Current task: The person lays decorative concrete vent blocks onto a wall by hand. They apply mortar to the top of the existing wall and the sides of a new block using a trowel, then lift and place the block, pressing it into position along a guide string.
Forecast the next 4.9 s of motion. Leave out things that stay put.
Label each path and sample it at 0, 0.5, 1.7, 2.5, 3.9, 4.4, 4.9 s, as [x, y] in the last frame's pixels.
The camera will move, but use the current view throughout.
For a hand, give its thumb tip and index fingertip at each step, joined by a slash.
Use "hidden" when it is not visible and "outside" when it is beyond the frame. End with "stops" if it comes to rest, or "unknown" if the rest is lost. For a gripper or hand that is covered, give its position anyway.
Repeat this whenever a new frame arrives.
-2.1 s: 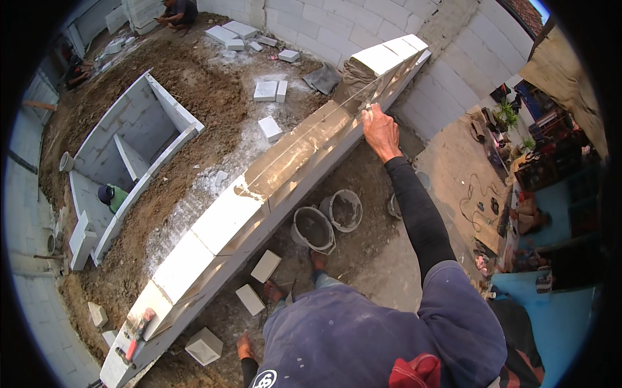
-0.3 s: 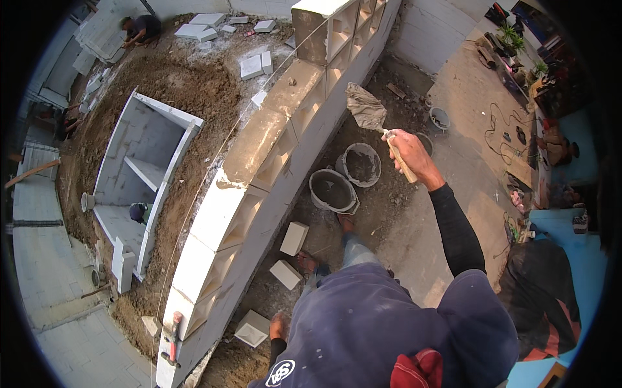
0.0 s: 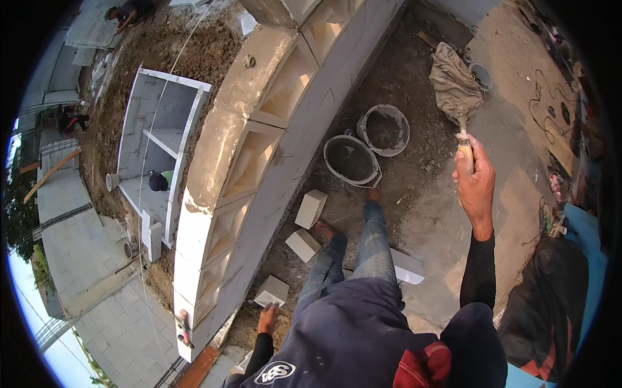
mason's trowel with wooden handle: [460, 105] [390, 143] stops
left hand: [274, 308]/[275, 305] [278, 325]/[271, 323] [226, 243]/[196, 234] [225, 201]/[191, 176] [235, 199]/[185, 171] [252, 125]/[208, 92] [244, 127]/[204, 92]
right hand: [454, 152]/[456, 138] [390, 159]/[396, 153] [342, 166]/[326, 125] [258, 124]/[208, 117] [272, 143]/[255, 101] [350, 98]/[340, 102] [299, 86]/[315, 86]

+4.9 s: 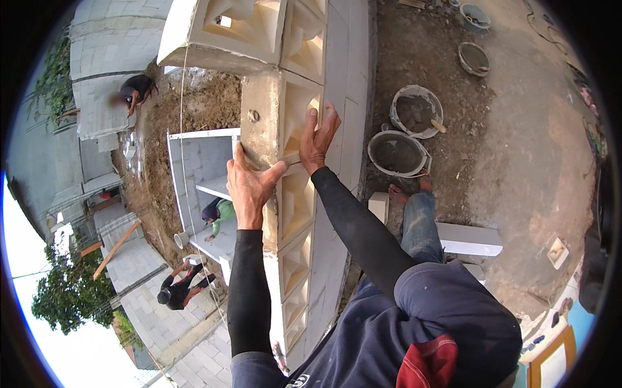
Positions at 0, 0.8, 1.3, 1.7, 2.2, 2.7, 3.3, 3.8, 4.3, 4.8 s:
left hand: [284, 165]/[237, 146] [288, 169]/[241, 145] [291, 168]/[241, 148] [253, 152]/[240, 152] [400, 133]/[389, 125] [469, 213]/[458, 218] [507, 197]/[503, 204] [450, 207]/[436, 220] [232, 127]/[199, 173] [195, 127]/[178, 150]
right hand: [319, 110]/[333, 102] [347, 86]/[356, 69] [506, 206]/[528, 204] [503, 148]/[516, 138] [525, 102]/[523, 88] [526, 74]/[519, 60] outside outside unknown

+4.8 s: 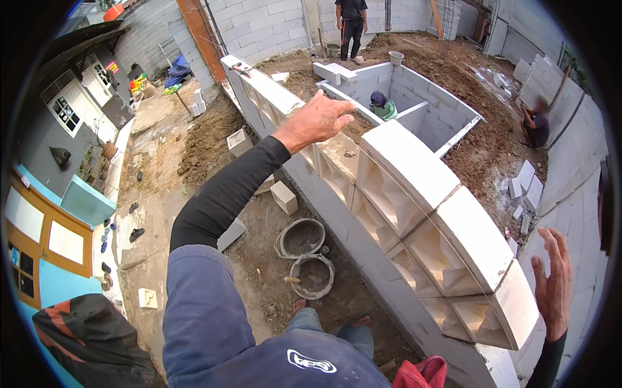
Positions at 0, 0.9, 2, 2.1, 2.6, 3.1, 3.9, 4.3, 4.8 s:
left hand: [348, 120]/[350, 105] [371, 168]/[409, 126] [377, 162]/[414, 141] [377, 161]/[413, 141] [379, 161]/[411, 142] [382, 162]/[417, 135] [368, 162]/[382, 140] [394, 171]/[407, 140] [401, 171]/[409, 141]
right hand: [538, 256]/[544, 231] [432, 199]/[450, 168] [438, 213]/[446, 152] [439, 214]/[447, 152] [441, 217]/[446, 150] [437, 214]/[444, 150] [424, 150]/[442, 169] [430, 148]/[443, 177] [433, 145]/[446, 179]

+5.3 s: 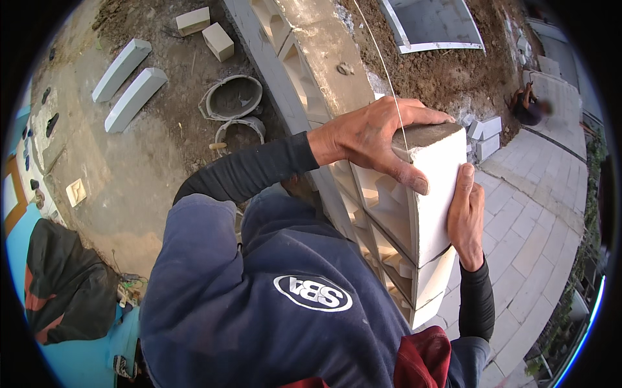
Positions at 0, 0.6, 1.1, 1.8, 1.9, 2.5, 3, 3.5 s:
mason's trowel with wooden handle: [224, 145] [224, 145] [224, 145] [224, 145] [224, 145] [225, 177] [205, 184] [236, 144]
left hand: [415, 201]/[444, 123] [410, 203]/[436, 113] [171, 194]/[169, 198] [118, 141]/[115, 130] [105, 158]/[104, 145] [92, 164]/[92, 153] [129, 76]/[134, 62] [281, 12]/outside
right hand: [467, 167]/[446, 195] [470, 166]/[448, 189] [488, 234]/[499, 211] [246, 157]/[241, 162] [235, 151]/[232, 159] [222, 176]/[220, 184] [195, 191]/[193, 190] [197, 165]/[206, 169]

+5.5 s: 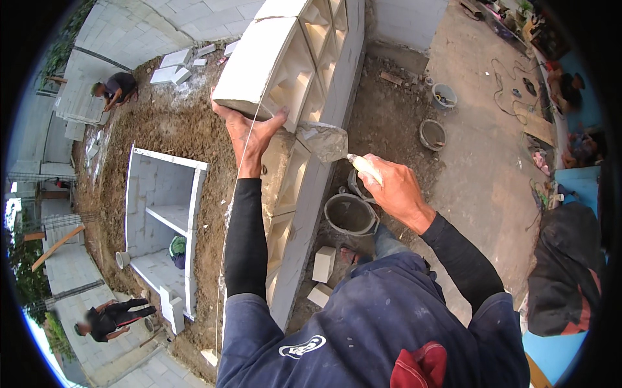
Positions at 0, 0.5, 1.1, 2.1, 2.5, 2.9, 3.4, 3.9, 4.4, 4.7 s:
mason's trowel with wooden handle: [337, 150] [333, 152] [308, 184] [306, 167] [314, 161] [309, 173] [345, 117] [340, 114] [326, 112] [334, 102]
left hand: [286, 108]/[228, 91] [283, 116]/[221, 90] [288, 112]/[215, 89] [289, 107]/[230, 81] [289, 108]/[230, 83] [288, 111]/[231, 85] [293, 133]/[249, 112] [288, 141]/[270, 134] [290, 144]/[273, 136] [291, 146]/[273, 137]
right hand: [365, 175]/[367, 159] [357, 180]/[359, 157] [334, 215]/[335, 204] [323, 198]/[331, 184] [340, 187]/[344, 177] [325, 207]/[325, 202] [359, 141]/[350, 142] [361, 129]/[350, 137] [335, 130]/[325, 140] [353, 122]/[345, 132]

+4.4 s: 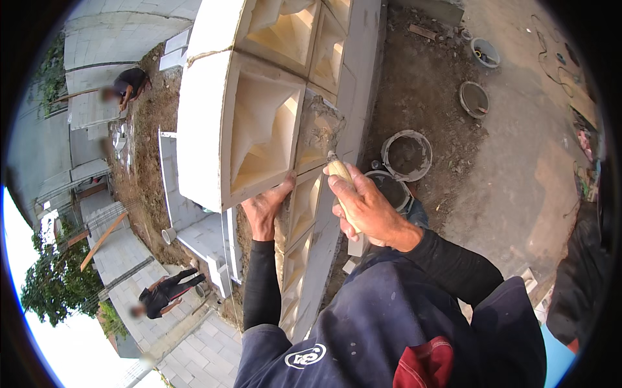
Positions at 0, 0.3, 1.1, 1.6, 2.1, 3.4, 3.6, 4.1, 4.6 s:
mason's trowel with wooden handle: [327, 139] [334, 128] [338, 68] [358, 92] [331, 85] [336, 69] [336, 69] [336, 66] [331, 70]
left hand: [292, 175]/[273, 165] [295, 174]/[274, 163] [242, 193]/[170, 175] [246, 177]/[183, 158] [301, 173]/[275, 159] [299, 166]/[274, 149] [297, 168]/[269, 150] stops
right hand: [335, 177]/[329, 176] [358, 165]/[354, 162] [388, 129]/[382, 89] [389, 128]/[383, 104] [363, 118]/[358, 95] [383, 126]/[374, 90] [396, 134]/[385, 93] [366, 125]/[361, 89] [345, 118]/[344, 89]

